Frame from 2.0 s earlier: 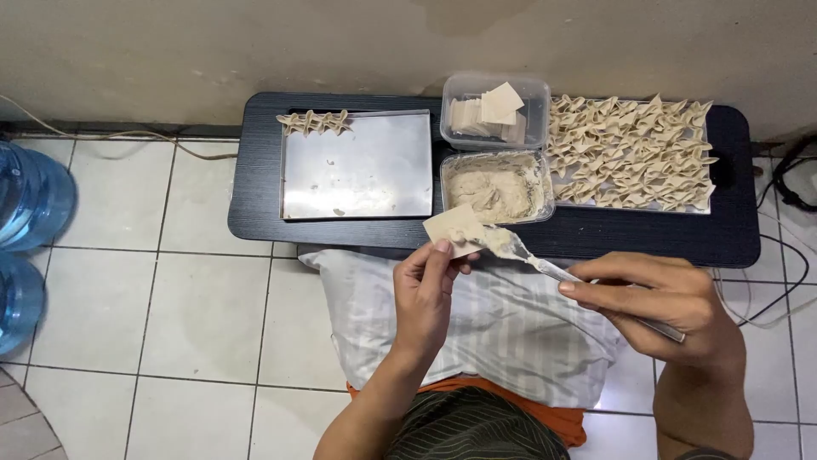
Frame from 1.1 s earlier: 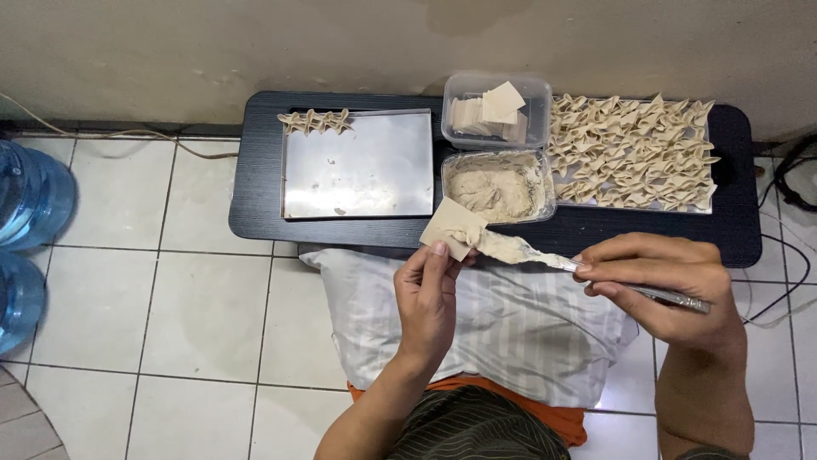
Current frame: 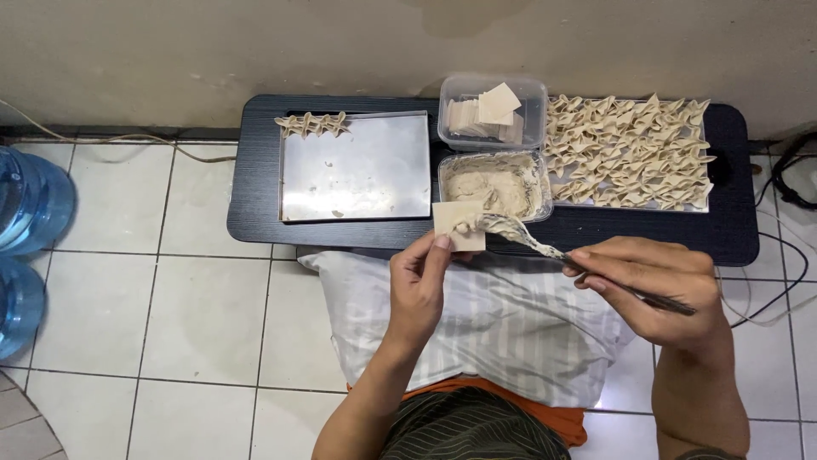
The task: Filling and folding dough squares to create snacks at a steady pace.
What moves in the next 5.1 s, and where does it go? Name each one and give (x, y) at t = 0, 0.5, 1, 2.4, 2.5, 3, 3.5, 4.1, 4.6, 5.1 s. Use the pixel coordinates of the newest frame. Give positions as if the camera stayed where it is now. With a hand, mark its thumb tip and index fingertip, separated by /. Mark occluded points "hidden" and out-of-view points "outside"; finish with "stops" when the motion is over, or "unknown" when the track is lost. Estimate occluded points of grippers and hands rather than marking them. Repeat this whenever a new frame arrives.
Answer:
dough square with filling: (458, 226) (461, 227) (465, 231) (445, 232) (442, 234) (448, 232) (448, 233) (446, 235) (447, 239) (456, 241)
left hand: (446, 241)/(468, 240) (448, 247)/(471, 233) (451, 241)/(483, 240) (435, 247)/(458, 272) (434, 249)/(454, 276) (438, 246)/(467, 249) (434, 247)/(462, 253) (433, 247)/(463, 242) stops

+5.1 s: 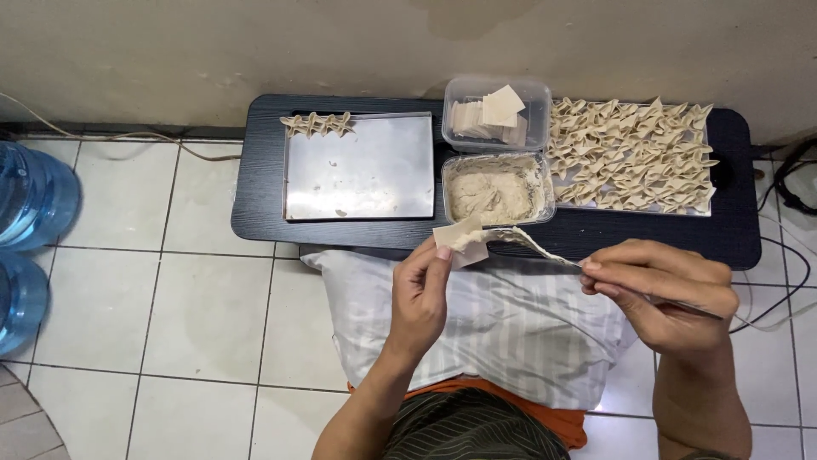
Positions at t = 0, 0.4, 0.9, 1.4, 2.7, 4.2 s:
dough square with filling: (461, 241) (458, 237) (460, 237) (457, 238) (447, 232) (453, 237)
metal fork: (591, 270) (590, 276) (584, 274) (592, 275) (573, 274) (583, 274)
left hand: (448, 252)/(467, 247) (440, 248)/(470, 249) (440, 247)/(471, 253) (438, 250)/(473, 250) (430, 246)/(458, 244) (440, 251)/(463, 239)
right hand: (593, 289)/(595, 273) (592, 299)/(589, 282) (587, 294)/(578, 279) (596, 297)/(588, 276) (583, 295)/(573, 270) (584, 291)/(581, 280)

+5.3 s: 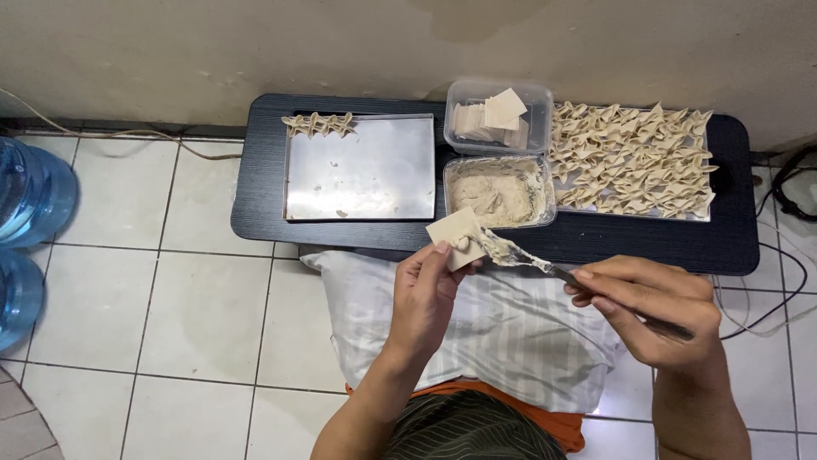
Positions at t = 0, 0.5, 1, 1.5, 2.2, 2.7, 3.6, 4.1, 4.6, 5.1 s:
dough square with filling: (457, 238) (453, 238) (456, 235) (453, 231) (446, 234) (452, 239) (448, 238) (451, 235) (439, 237) (442, 238)
metal fork: (582, 284) (588, 285) (582, 283) (577, 287) (571, 280) (570, 276) (585, 278) (573, 284) (562, 287) (561, 287)
left hand: (443, 248)/(473, 248) (438, 250)/(464, 255) (441, 249)/(463, 257) (442, 244)/(464, 240) (433, 244)/(460, 238) (434, 246)/(457, 247) (433, 246)/(458, 243) (440, 252)/(459, 259) (428, 249)/(454, 252) (426, 247)/(457, 247)
right hand: (589, 303)/(587, 278) (599, 308)/(593, 289) (590, 303)/(584, 282) (589, 309)/(579, 294) (584, 310)/(575, 290) (591, 295)/(580, 277) (601, 298)/(593, 281) (581, 305)/(574, 286) (576, 312)/(563, 297) (571, 314)/(569, 299)

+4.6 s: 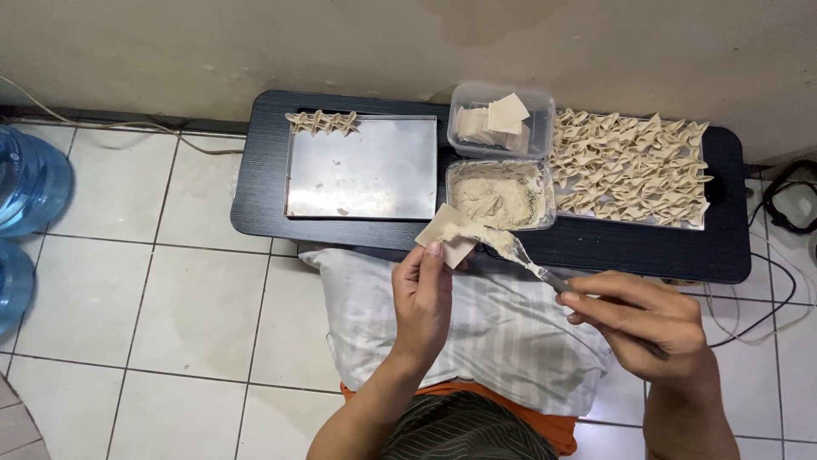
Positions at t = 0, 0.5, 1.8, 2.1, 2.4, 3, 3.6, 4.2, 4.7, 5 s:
dough square with filling: (447, 236) (449, 238) (464, 247) (454, 243) (456, 244) (451, 241) (447, 228) (451, 227) (451, 230) (453, 241)
metal fork: (567, 290) (565, 289) (579, 295) (566, 302) (566, 301) (583, 280) (576, 276) (571, 271) (604, 262) (548, 220)
left hand: (435, 248)/(461, 252) (433, 246)/(464, 247) (448, 252)/(468, 264) (434, 248)/(462, 256) (440, 252)/(470, 256) (434, 249)/(462, 255) (430, 229)/(457, 229) (437, 235)/(464, 235) (438, 236)/(464, 240) (440, 239)/(463, 247)
right hand: (579, 314)/(567, 299) (575, 317)/(574, 301) (587, 316)/(589, 301) (577, 326)/(574, 313) (576, 327)/(571, 310) (603, 299)/(596, 288) (588, 296)/(584, 279) (579, 289)/(578, 277) (636, 280)/(632, 267) (557, 228)/(549, 222)

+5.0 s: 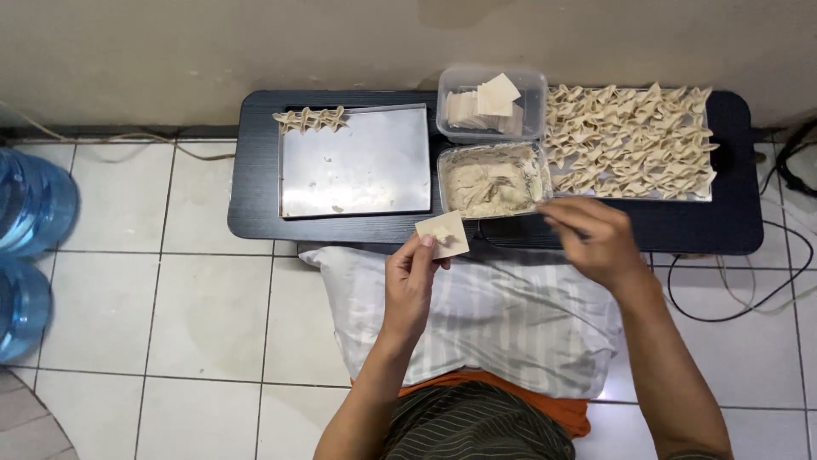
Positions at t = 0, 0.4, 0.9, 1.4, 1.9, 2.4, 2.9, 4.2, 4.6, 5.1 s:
dough square with filling: (442, 236) (446, 238) (459, 241) (479, 248) (491, 252) (486, 255) (488, 259) (480, 268) (478, 270) (478, 274)
metal fork: (539, 208) (517, 212) stops
left hand: (429, 235)/(453, 242) (433, 239)/(455, 247) (442, 242)/(467, 252) (465, 251)/(489, 267) (467, 269)/(479, 239) (470, 272)/(470, 228) (473, 272)/(470, 234) (472, 279)/(459, 258) stops
right hand: (549, 216)/(541, 211) (528, 220)/(514, 216) (522, 245)/(525, 212) (492, 267)/(495, 258) (507, 270)/(508, 257) (503, 276)/(506, 261) (502, 272)/(507, 251) (490, 280)/(496, 262) stops

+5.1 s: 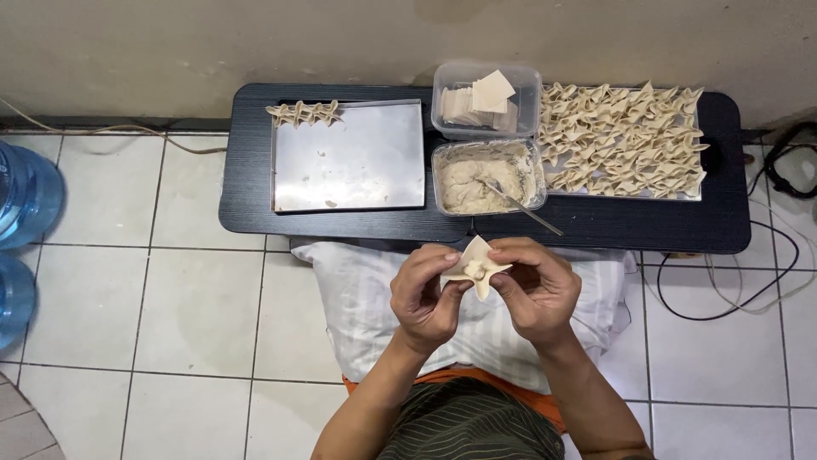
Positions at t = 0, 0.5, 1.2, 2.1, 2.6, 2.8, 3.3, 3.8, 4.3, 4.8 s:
dough square with filling: (476, 268) (478, 267) (480, 267) (480, 280) stops
left hand: (473, 274)/(458, 256) (474, 273)/(463, 258) (477, 273)/(460, 252) (478, 282)/(456, 263) (477, 285)/(451, 265) (477, 284)/(451, 266) (474, 283)/(449, 264) (473, 284)/(451, 263) (478, 282)/(463, 267) (478, 289)/(472, 282)
right hand: (489, 278)/(494, 260) (488, 277)/(493, 259) (495, 276)/(495, 257) (485, 285)/(496, 279) (496, 292)/(506, 282) (496, 286)/(506, 278) (490, 281)/(500, 279) (491, 285)/(506, 265) stops

